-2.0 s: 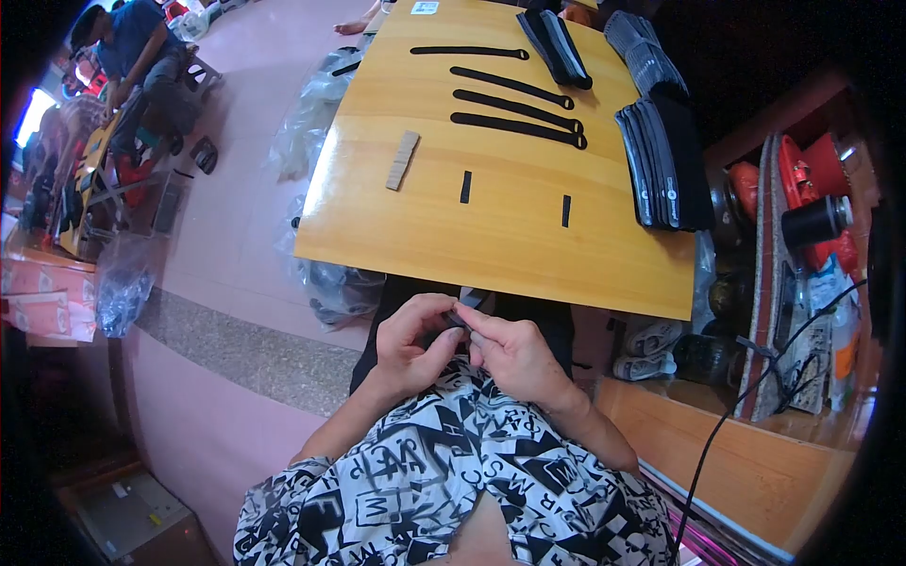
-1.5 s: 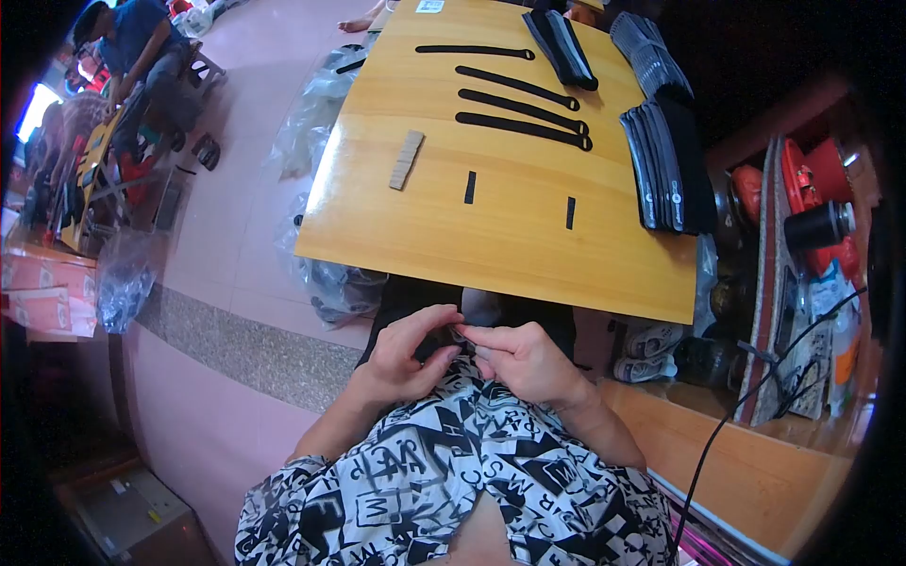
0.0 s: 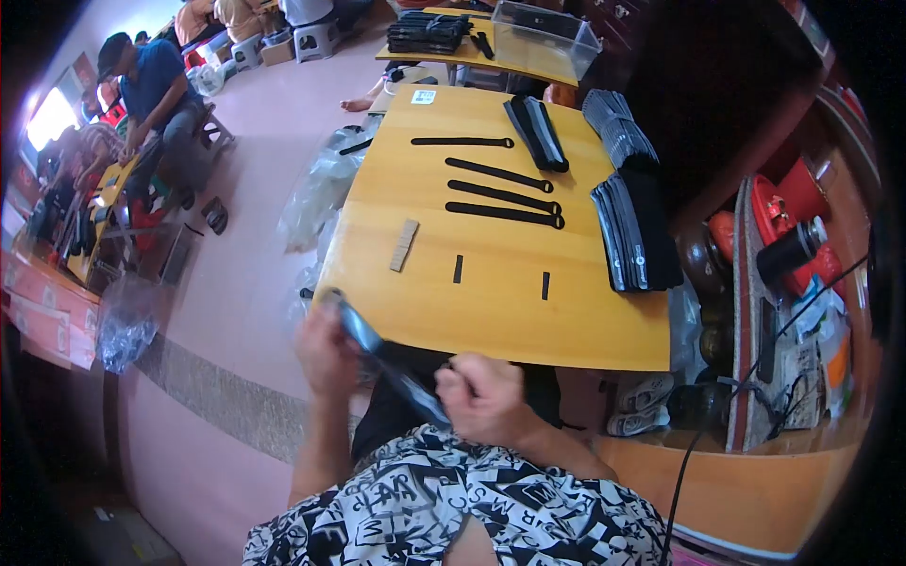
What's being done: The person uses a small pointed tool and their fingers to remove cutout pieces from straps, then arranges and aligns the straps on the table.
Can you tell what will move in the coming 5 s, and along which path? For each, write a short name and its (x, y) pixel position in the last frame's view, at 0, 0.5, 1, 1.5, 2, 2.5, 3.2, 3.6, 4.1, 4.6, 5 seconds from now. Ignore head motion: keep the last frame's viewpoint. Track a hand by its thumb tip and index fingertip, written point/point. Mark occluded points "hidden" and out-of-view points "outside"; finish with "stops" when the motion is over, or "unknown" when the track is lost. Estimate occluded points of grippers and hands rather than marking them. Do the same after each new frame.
black and gray strap with logo: (362, 334) (356, 269) (346, 259) stops
black and gray strap with logo: (413, 362) (590, 340) (520, 335) (495, 304) (500, 276) stops
black and gray strap with logo: (504, 214) (504, 214) (504, 214) (504, 214) (504, 214) (504, 214) (504, 214) (491, 213) (497, 204) (531, 216) (489, 286)
small pointed tool: hidden (685, 340) (622, 316) (574, 299) (571, 258) (590, 256) (585, 257) (570, 229) (551, 197) (571, 234) (565, 292)
left hand: (335, 310)/(340, 318) (334, 216)/(331, 229) (532, 335)/(547, 305) (440, 263)/(442, 263) (450, 254)/(443, 243) (489, 232)/(491, 216) (542, 228)/(541, 221) (535, 230)/(535, 227) (530, 241)/(535, 230) (522, 219)/(534, 198) (473, 277)/(464, 264)
right hand: (446, 373)/(450, 370) (658, 340)/(650, 344) (540, 338)/(552, 321) (566, 310)/(562, 306) (565, 270)/(569, 270) (575, 266)/(584, 269) (581, 267)/(585, 268) (569, 216)/(563, 208) (559, 208)/(554, 205) (557, 243)/(547, 238) (546, 307)/(550, 300)

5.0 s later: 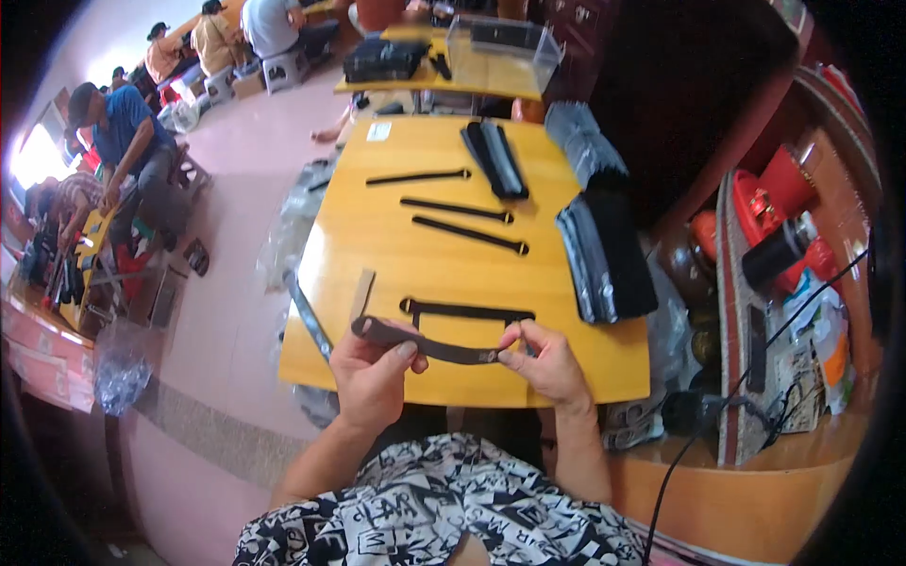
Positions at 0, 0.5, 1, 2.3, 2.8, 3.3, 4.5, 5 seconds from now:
black and gray strap with logo: (432, 348) (460, 356) (469, 319) (464, 354) (464, 354) (464, 354) (463, 361) (477, 334)
small pointed tool: (521, 340) (547, 351) (554, 316) (542, 322) (528, 304) (537, 292) (531, 342) (557, 322)
left hand: (408, 347)/(398, 334) (385, 349)/(389, 349) (399, 315)/(398, 315) (414, 313)/(421, 294) (405, 305)/(412, 294) (410, 294)/(404, 292) (400, 361)/(397, 353) (399, 330)/(403, 322)
right hand: (500, 357)/(505, 348) (533, 364)/(534, 362) (540, 326)/(540, 323) (534, 335)/(539, 319) (532, 311)/(534, 308) (531, 301)/(537, 303) (527, 361)/(537, 352) (544, 331)/(547, 323)

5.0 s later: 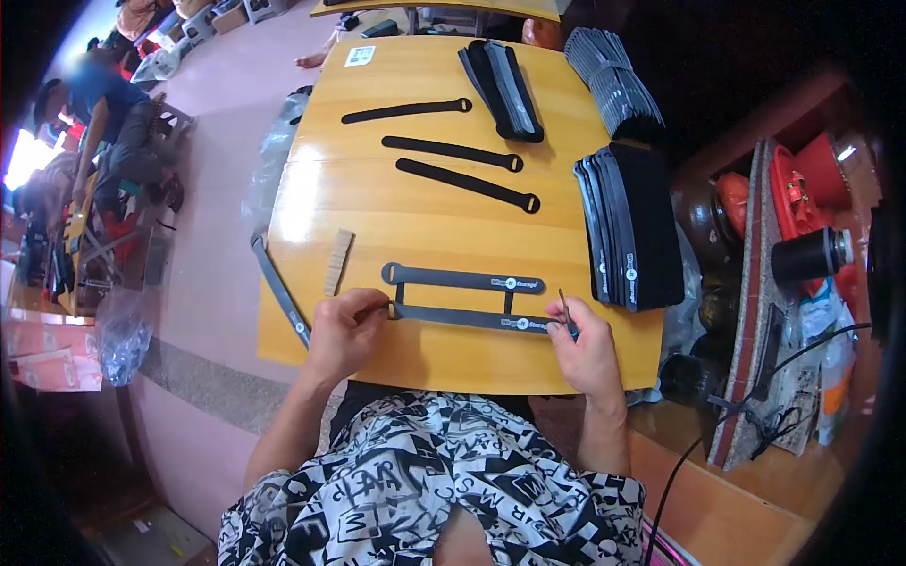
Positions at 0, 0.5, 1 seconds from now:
black and gray strap with logo: (471, 318) (461, 290) (460, 288)
small pointed tool: (568, 313) (562, 284) (561, 281)
left hand: (378, 311)/(383, 300) (379, 278)/(379, 278) (379, 275)/(379, 276)
right hand: (551, 322)/(555, 312) (540, 297)/(543, 292) (538, 292)/(541, 290)

